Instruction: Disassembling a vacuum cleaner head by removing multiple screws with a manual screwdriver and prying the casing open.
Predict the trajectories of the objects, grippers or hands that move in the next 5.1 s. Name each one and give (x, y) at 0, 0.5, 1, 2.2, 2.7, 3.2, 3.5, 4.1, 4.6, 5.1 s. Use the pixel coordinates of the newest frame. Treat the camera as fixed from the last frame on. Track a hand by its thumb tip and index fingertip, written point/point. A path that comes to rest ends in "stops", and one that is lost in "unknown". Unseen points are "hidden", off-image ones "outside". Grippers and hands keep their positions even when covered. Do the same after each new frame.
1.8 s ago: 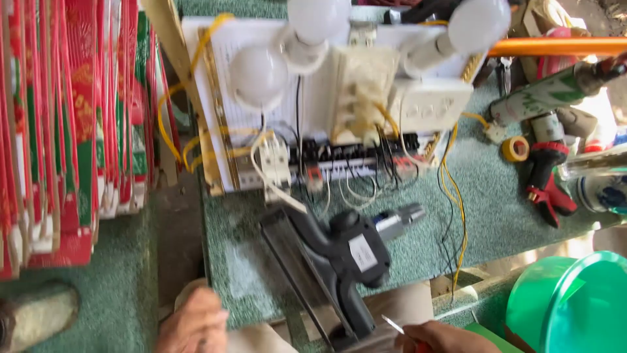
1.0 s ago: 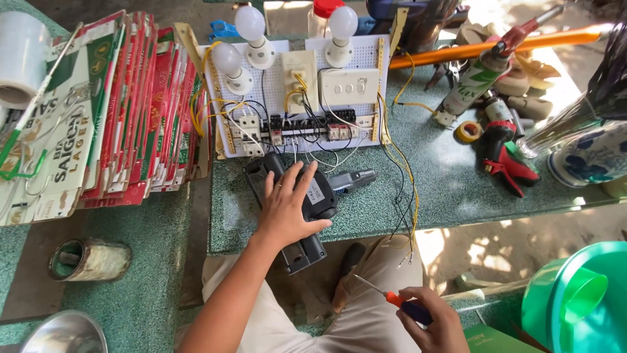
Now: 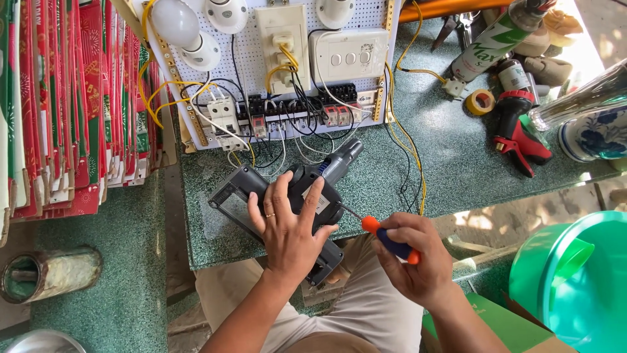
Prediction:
orange and blue screwdriver: (371, 225) (359, 226) (350, 213) (336, 185) (337, 195) (345, 202) (348, 205) (344, 197) (341, 196) (341, 204)
left hand: (335, 228)/(319, 180) (337, 228)/(319, 184) (332, 230)/(317, 178) (269, 232)/(234, 200) (273, 236)/(235, 202) (280, 248)/(214, 208) (283, 257)/(214, 209) (281, 253)/(216, 206) (278, 245)/(217, 203) (270, 233)/(216, 198)
right hand: (378, 246)/(394, 235) (365, 245)/(369, 244) (343, 218)/(358, 210) (331, 198)/(333, 183) (319, 205)/(356, 184) (343, 216)/(360, 188) (346, 224)/(365, 192) (341, 206)/(359, 179) (326, 197)/(337, 176) (339, 206)/(337, 193)

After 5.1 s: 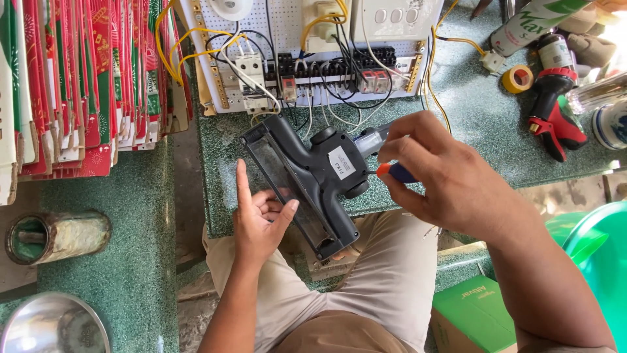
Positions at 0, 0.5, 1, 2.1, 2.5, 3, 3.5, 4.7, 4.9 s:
black vacuum cleaner head: (317, 176) (318, 175) (298, 180) (315, 179) (309, 177) (306, 179) stops
orange and blue screwdriver: (386, 172) (426, 169) (455, 167) (427, 176) (460, 168) (376, 184) (358, 166) (361, 150) (354, 154)
left hand: (293, 203)/(237, 164) (288, 194)/(255, 165) (266, 195)/(250, 169) (270, 194)/(251, 167) (276, 202)/(242, 161) (274, 205)/(248, 161) (302, 229)/(260, 188) (349, 162)/(343, 148) (344, 155)/(341, 145)
right hand: (383, 174)/(383, 159) (381, 180)/(372, 171) (446, 180)/(436, 141) (400, 167)/(403, 151) (438, 162)/(432, 138) (361, 175)/(345, 175) (347, 176)/(362, 148) (352, 151)/(353, 137) (356, 155)/(341, 141)

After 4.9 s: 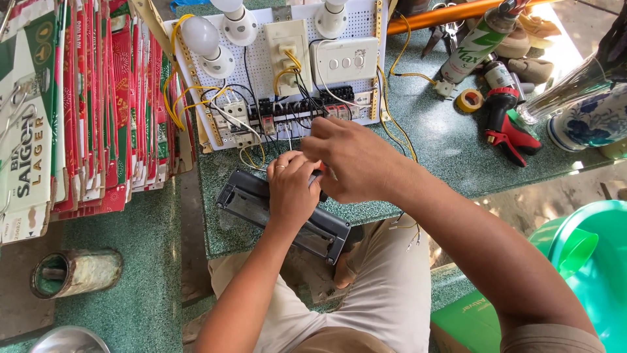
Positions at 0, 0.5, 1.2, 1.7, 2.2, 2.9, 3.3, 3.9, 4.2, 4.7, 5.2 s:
black vacuum cleaner head: (292, 203) (292, 202) (294, 200) (305, 196) (306, 190) (306, 192) (306, 191) (306, 190) (302, 188) stops
orange and blue screwdriver: (321, 169) (316, 172) (311, 172) (321, 172) (331, 172) (326, 169) (336, 166) (321, 147) (309, 145) (310, 142) (312, 138)
left hand: (324, 176)/(320, 168) (320, 178)/(320, 171) (324, 176)/(320, 169) (335, 163)/(326, 159) (337, 166)/(333, 160) (334, 172)/(333, 158) (338, 174)/(336, 162) (323, 174)/(299, 139) (331, 181)/(301, 146) (330, 178)/(304, 144) (331, 178)/(306, 144)
right hand: (323, 170)/(310, 160) (317, 175)/(301, 167) (305, 177)/(292, 166) (316, 152)/(309, 147) (330, 172)/(316, 157) (330, 174)/(313, 166) (344, 160)/(335, 160) (322, 147)/(322, 144) (310, 143)/(304, 136) (288, 134)/(308, 126) (284, 128)/(305, 121)

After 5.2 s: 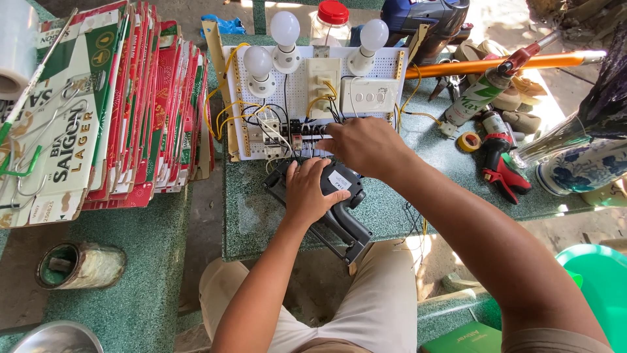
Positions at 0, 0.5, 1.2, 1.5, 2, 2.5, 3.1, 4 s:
right hand: (321, 143)/(337, 140) (347, 152)/(334, 136) (337, 146)/(329, 139) (339, 157)/(320, 137) (337, 154)/(315, 140) (331, 154)/(317, 142) stops

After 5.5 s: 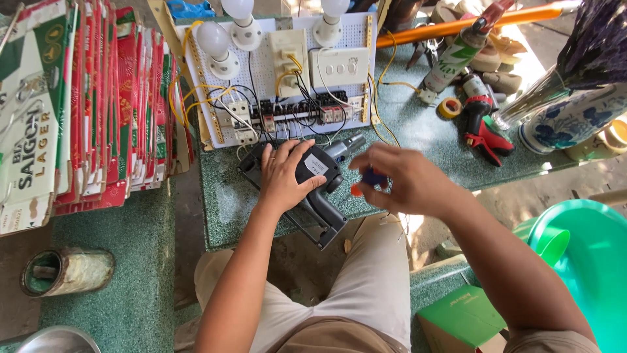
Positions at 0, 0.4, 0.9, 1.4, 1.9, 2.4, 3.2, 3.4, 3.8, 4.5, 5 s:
orange and blue screwdriver: (359, 189) (368, 208) (368, 207) (349, 221) (351, 217) (354, 213) hidden hidden hidden (356, 222) (361, 221)
left hand: (327, 179)/(311, 141) (334, 192)/(314, 144) (334, 191)/(313, 145) (334, 192)/(315, 144) (334, 192)/(316, 144) (335, 188)/(316, 142) (335, 186)/(315, 142) (334, 187)/(315, 141) (333, 190)/(315, 144) (301, 205)/(293, 187) (348, 228)/(349, 213)
right hand: (359, 187)/(355, 173) (369, 208)/(362, 202) (371, 203)/(372, 203) (345, 226)/(350, 221) (356, 215)/(349, 215) (344, 219)/(337, 206) (357, 213)/(341, 208) (353, 206)/(336, 205) (340, 217)/(341, 208) (362, 233)/(351, 230) (372, 235)/(356, 232)

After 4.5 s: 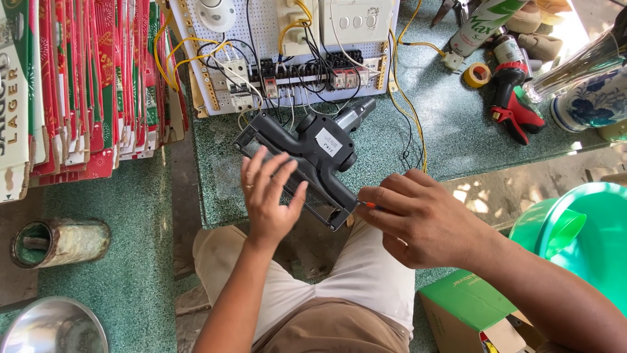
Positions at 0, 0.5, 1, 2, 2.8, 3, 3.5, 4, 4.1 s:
orange and blue screwdriver: (370, 206) (376, 205) (381, 209) (385, 202) (490, 195) (488, 200) (399, 181) (332, 178) (330, 178)
left hand: (306, 181)/(298, 161) (355, 206)/(357, 192) (355, 197)/(350, 207) (351, 197)/(363, 194) (375, 156)/(377, 162) (379, 146)/(388, 150) (306, 149)/(299, 139) (333, 199)/(303, 156) (333, 199)/(302, 156)
right hand: (376, 219)/(363, 215) (387, 222)/(370, 217) (378, 224)/(371, 217) (376, 219)/(380, 213) (525, 191)/(531, 191) (522, 196)/(525, 197) (409, 185)/(420, 177) (305, 170)/(302, 168) (304, 169)/(300, 166)

